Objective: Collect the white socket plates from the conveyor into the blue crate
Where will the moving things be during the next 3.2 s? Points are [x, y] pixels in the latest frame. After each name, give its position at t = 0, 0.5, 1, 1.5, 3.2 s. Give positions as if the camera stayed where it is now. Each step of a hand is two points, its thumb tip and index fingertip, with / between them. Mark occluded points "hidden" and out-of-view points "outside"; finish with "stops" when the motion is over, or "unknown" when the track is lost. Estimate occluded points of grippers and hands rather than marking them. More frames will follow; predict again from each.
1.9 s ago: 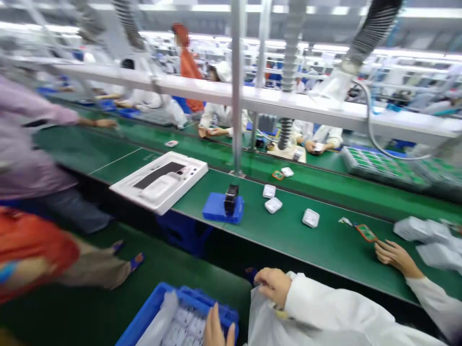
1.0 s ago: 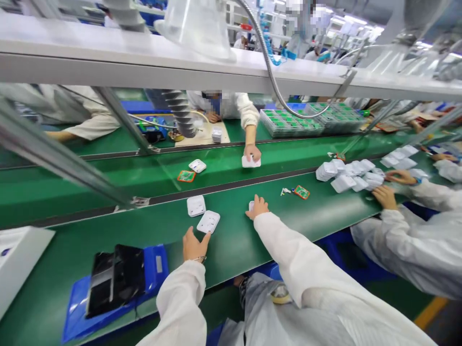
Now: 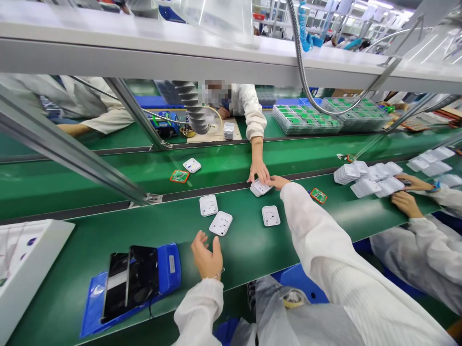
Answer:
stack of white socket plates: [260, 187] [256, 188] [245, 196] [247, 196] [205, 309]
left hand: [216, 237]/[202, 230] [251, 223]/[244, 217] [242, 201]/[238, 199] [238, 203]/[237, 203] [218, 304]/[194, 284]
right hand: [265, 183]/[268, 178] [253, 187]/[256, 183] [249, 190]/[249, 190] [272, 204]/[269, 205] [215, 312]/[212, 266]

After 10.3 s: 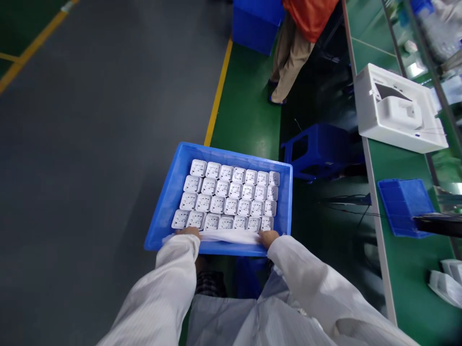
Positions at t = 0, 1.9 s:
translucent white liner sheet: [227, 235] [218, 239]
left hand: [205, 232]/[201, 228] [213, 235]/[211, 228]
right hand: [259, 239]/[259, 234] [230, 243]/[230, 244]

